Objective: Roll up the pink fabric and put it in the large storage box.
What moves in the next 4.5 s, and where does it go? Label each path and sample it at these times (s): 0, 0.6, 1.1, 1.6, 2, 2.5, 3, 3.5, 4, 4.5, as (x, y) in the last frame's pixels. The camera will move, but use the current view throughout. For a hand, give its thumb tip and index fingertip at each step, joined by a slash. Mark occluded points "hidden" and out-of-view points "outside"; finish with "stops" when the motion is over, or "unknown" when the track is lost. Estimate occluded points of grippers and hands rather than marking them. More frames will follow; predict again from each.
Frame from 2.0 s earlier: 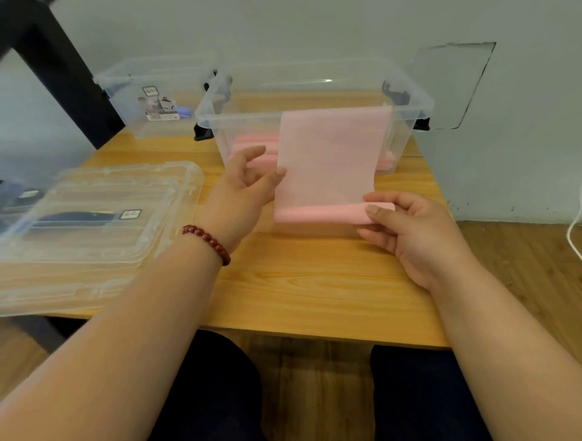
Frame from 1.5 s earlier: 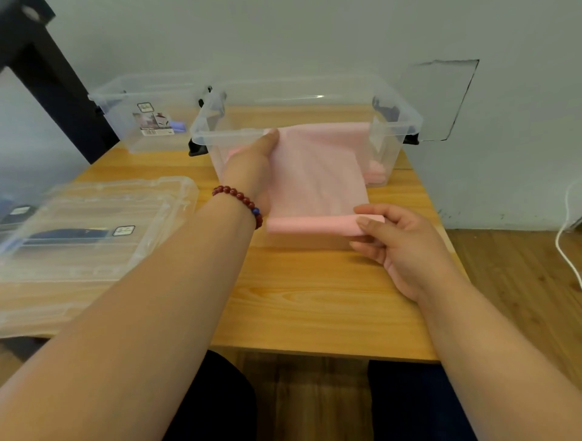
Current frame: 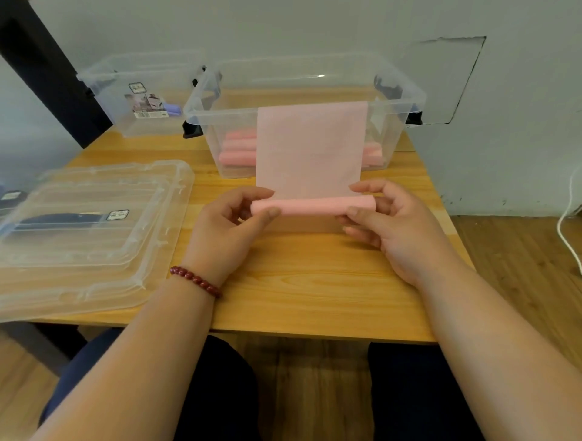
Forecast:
pink fabric sheet: (311, 162) (311, 163) (311, 160) (314, 160) (314, 159) (316, 159) (319, 161) (326, 160) (329, 160) (330, 158)
left hand: (275, 208)/(274, 192) (265, 206)/(268, 194) (263, 209)/(266, 191) (269, 208)/(265, 185) (262, 201)/(260, 177) (271, 205)/(268, 190) (271, 209)/(270, 190) (278, 212)/(276, 193) (282, 212)/(277, 191) (264, 132)/(269, 139)
right hand: (347, 205)/(349, 187) (348, 194)/(350, 201) (353, 197)/(351, 183) (354, 199)/(352, 189) (350, 201)/(353, 181) (355, 195)/(356, 180) (355, 196)/(354, 190) (362, 195)/(359, 191) stops

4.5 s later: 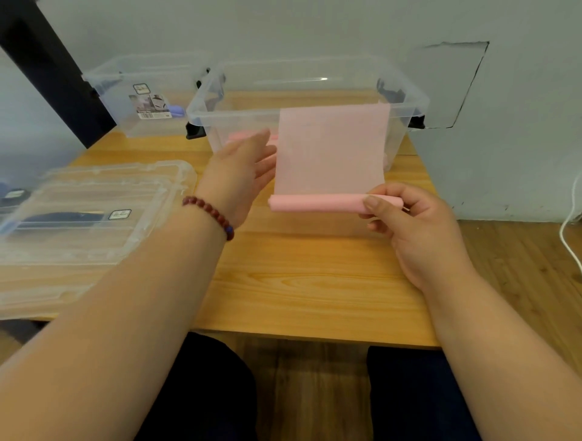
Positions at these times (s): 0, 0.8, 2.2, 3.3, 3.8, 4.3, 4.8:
pink fabric sheet: (332, 161) (314, 166) (315, 165) (317, 164) stops
left hand: (267, 134)/(272, 141) (262, 145)/(267, 145) (272, 199)/(273, 199) (268, 199)/(258, 186) (266, 200)/(261, 179) (270, 201)/(263, 177) (266, 197)/(258, 174)
right hand: (364, 198)/(363, 197) (361, 199)/(362, 196) (348, 210)/(353, 193) (353, 194)/(360, 186) (355, 196)/(365, 184) (357, 194)/(359, 185) (352, 203)/(361, 173)

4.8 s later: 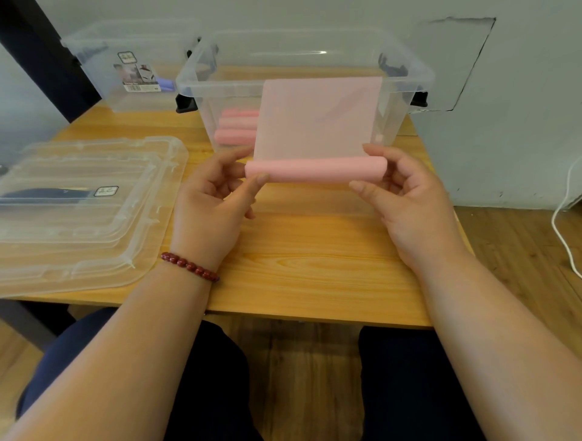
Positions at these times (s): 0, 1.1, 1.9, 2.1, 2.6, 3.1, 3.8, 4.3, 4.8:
pink fabric sheet: (317, 133) (317, 133) (322, 132) (327, 132) (328, 130) (328, 132) (324, 133) (325, 133) (332, 136)
left hand: (262, 172)/(253, 148) (262, 176)/(251, 144) (268, 173)/(263, 139) (269, 165)/(267, 146) (271, 165)/(273, 149) (274, 177)/(270, 152) (259, 164)/(257, 150) (267, 168)/(260, 157) (268, 170)/(267, 156)
right hand: (351, 180)/(362, 148) (357, 173)/(361, 142) (369, 165)/(374, 155) (374, 160)/(387, 144) (373, 163)/(375, 148) (368, 169)/(376, 154) (357, 177)/(369, 153) (363, 171)/(368, 153) (375, 163)/(377, 152)

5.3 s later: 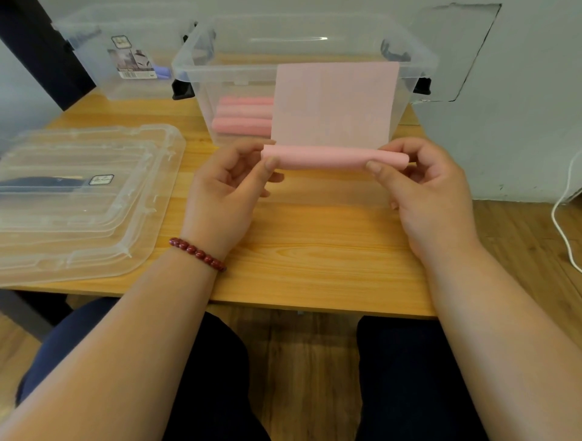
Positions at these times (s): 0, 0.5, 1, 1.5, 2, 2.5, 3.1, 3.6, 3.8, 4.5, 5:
left hand: (269, 159)/(271, 143) (277, 168)/(274, 146) (275, 167)/(270, 137) (271, 168)/(267, 132) (269, 164)/(273, 135) (273, 163)/(276, 141) (279, 165)/(281, 142) (287, 157)/(286, 143) (290, 169)/(285, 148) (282, 165)/(278, 145) (282, 164)/(276, 134)
right hand: (369, 160)/(379, 153) (378, 157)/(377, 153) (367, 170)/(377, 135) (364, 172)/(388, 129) (375, 161)/(383, 148) (372, 164)/(376, 142) (374, 164)/(381, 144) (384, 153)/(390, 142) (370, 166)/(379, 147) (370, 163)/(375, 147) (368, 166)/(379, 141)

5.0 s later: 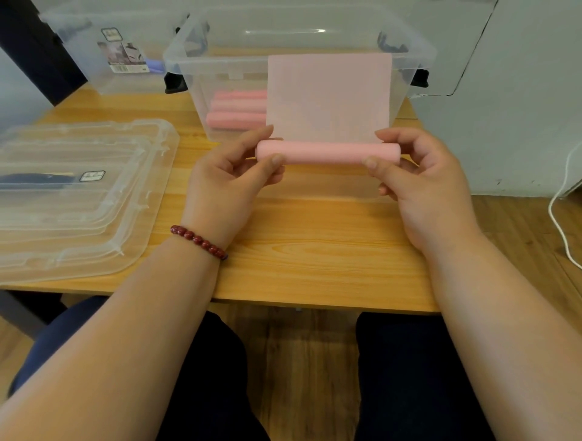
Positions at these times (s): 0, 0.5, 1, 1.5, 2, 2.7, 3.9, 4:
left hand: (277, 158)/(271, 127) (280, 163)/(277, 129) (279, 160)/(276, 135) (284, 166)/(279, 134) (287, 168)/(280, 138) (281, 161)/(279, 143) (281, 162)/(274, 138) (278, 160)/(274, 138)
right hand: (365, 159)/(376, 134) (363, 157)/(368, 146) (364, 155)/(370, 141) (366, 154)/(369, 146) (366, 154)/(368, 147) (351, 169)/(360, 141) (359, 159)/(369, 135) (355, 166)/(367, 131)

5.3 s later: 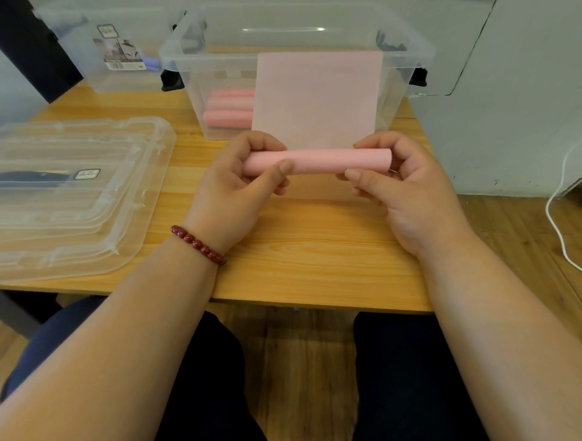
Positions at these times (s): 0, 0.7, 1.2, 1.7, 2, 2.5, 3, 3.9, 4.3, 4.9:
pink fabric sheet: (316, 115) (318, 112) (319, 111) (316, 110) (317, 111) (315, 111) (313, 113) (316, 163) stops
left hand: (287, 163)/(285, 150) (270, 154)/(271, 138) (276, 152)/(269, 127) (259, 148)/(262, 128) (265, 157)/(267, 137) (266, 157)/(267, 140) (268, 157)/(271, 140) (274, 157)/(270, 137) (266, 138)/(261, 139) (270, 152)/(266, 130)
right hand: (344, 174)/(356, 145) (353, 162)/(360, 137) (360, 160)/(367, 133) (357, 163)/(372, 131) (364, 152)/(372, 140) (364, 152)/(365, 135) (365, 151)/(370, 140) (355, 158)/(361, 139) (355, 155)/(363, 135) (366, 137)/(366, 132)

